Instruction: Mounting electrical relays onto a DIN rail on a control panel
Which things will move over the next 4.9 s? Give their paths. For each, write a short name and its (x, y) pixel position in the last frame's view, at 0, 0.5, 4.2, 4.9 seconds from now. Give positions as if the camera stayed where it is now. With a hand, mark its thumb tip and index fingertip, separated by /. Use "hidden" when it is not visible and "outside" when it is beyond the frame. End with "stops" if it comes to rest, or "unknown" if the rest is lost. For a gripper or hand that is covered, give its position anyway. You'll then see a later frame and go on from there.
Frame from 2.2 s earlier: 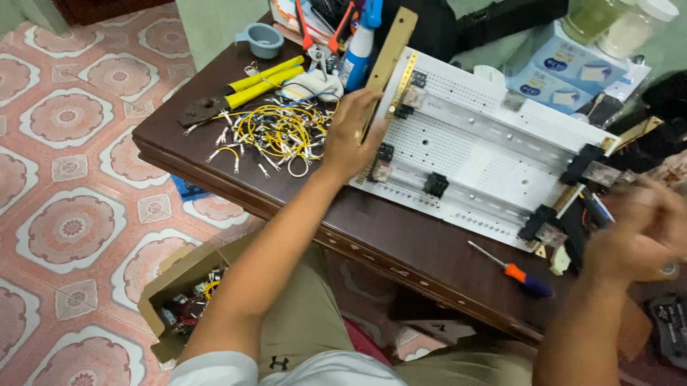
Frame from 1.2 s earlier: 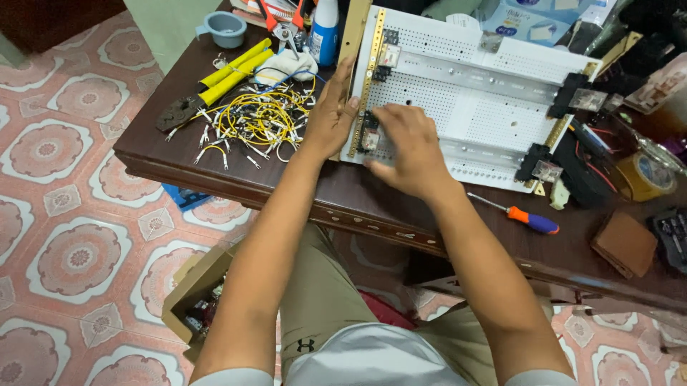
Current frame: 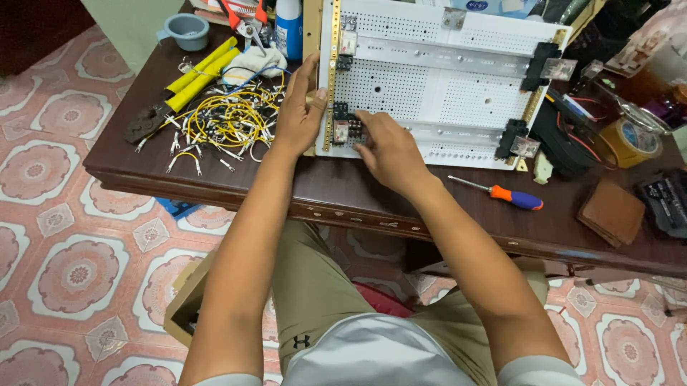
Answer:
black terminal socket block: (356, 129) (362, 110) stops
left hand: (323, 89)/(316, 54) (322, 85)/(312, 56) (232, 293)/(224, 299) (222, 303)/(199, 284)
right hand: (358, 149)/(357, 111) (395, 192)/(394, 182) unknown

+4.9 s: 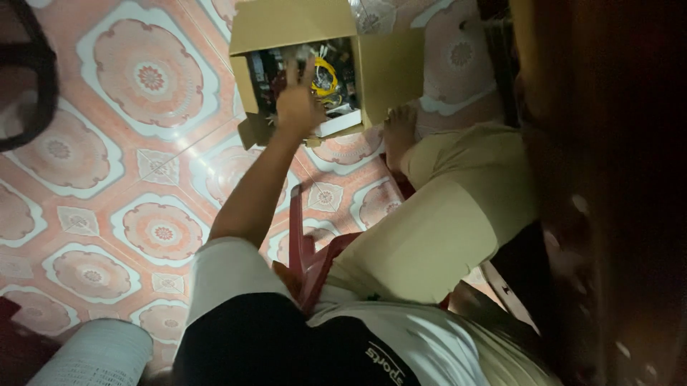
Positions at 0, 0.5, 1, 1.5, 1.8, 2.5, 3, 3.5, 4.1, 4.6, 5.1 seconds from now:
left hand: (316, 107)/(311, 56) outside outside unknown

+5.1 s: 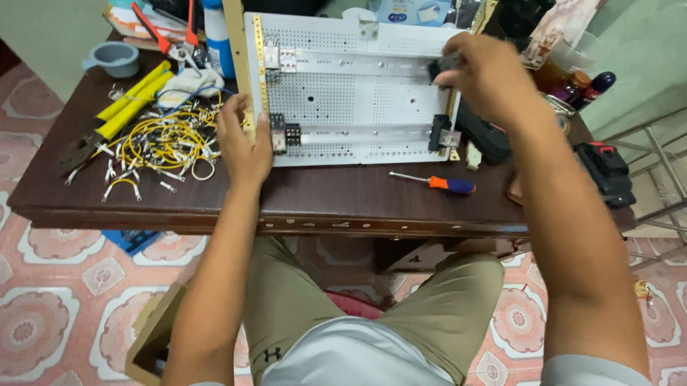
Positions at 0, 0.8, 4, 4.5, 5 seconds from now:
black relay with clear cover: (443, 68) (452, 50) hidden hidden hidden
pair of clear relays on black sockets: hidden hidden (197, 330) (181, 323) (187, 295)
left hand: (260, 114)/(244, 96) (265, 116)/(255, 99) (199, 328)/(196, 326) (176, 317)/(185, 321) (178, 290)/(197, 280)
right hand: (436, 77)/(449, 50) (453, 66)/(455, 32) unknown

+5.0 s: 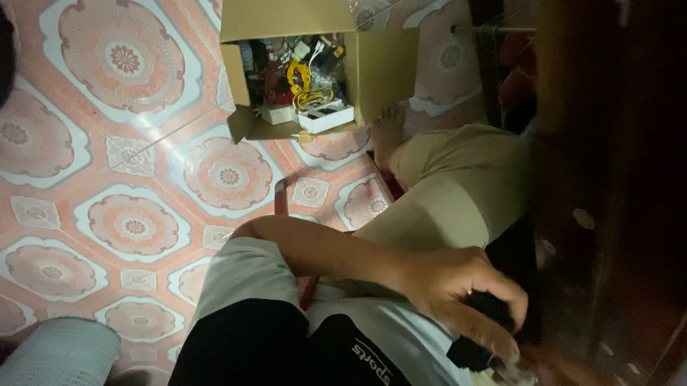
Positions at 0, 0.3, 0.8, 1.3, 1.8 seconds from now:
pair of clear relays on black sockets: (483, 338) (486, 343) (546, 348) (623, 353) outside
slim clear relay on black socket: hidden hidden hidden (333, 63) (439, 184)
left hand: (499, 349)/(511, 333) (464, 327)/(501, 305) (334, 80)/(329, 77) (339, 69)/(322, 72) (415, 218)/(461, 150)

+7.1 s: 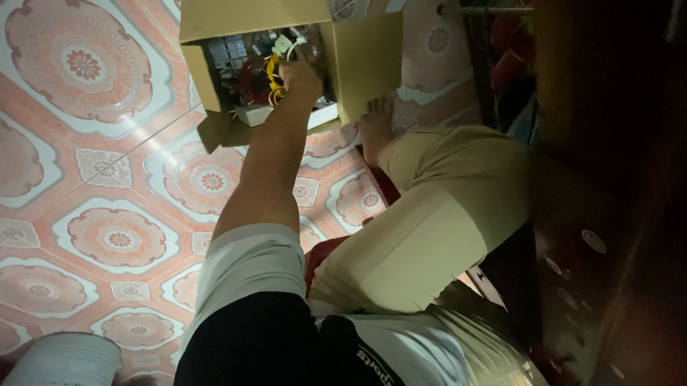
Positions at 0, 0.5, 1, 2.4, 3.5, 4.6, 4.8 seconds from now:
clear relay with short black base: hidden hidden (314, 116) outside outside outside outside
left hand: (316, 85)/(297, 46) (312, 82)/(298, 77) (324, 120)/(318, 111) (459, 266)/(464, 253) outside (318, 166)/(313, 167) (302, 177)/(294, 170)

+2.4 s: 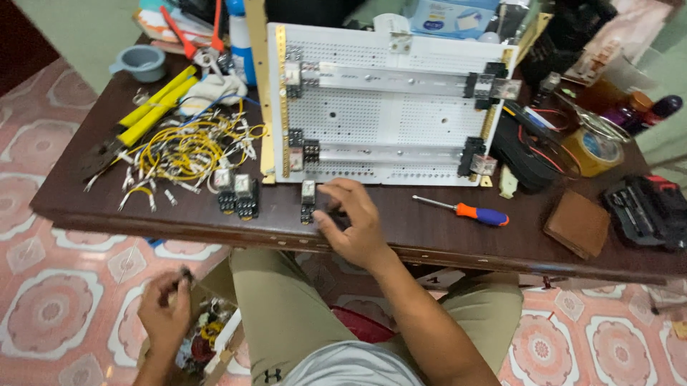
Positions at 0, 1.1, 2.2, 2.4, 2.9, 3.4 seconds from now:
clear relay with short black base: (338, 217) (400, 166) (371, 151) (373, 149) (397, 152) (394, 146)
left hand: (183, 283)/(178, 278) (380, 234)/(364, 206) (222, 334)/(218, 337) (227, 351)/(225, 354) (212, 355)/(214, 353) (218, 360)/(220, 364)
right hand: (318, 213)/(319, 190) (392, 176)/(402, 151) (376, 179)/(384, 149) (377, 156)/(381, 140) (402, 159)/(412, 139) (395, 155)/(397, 137)

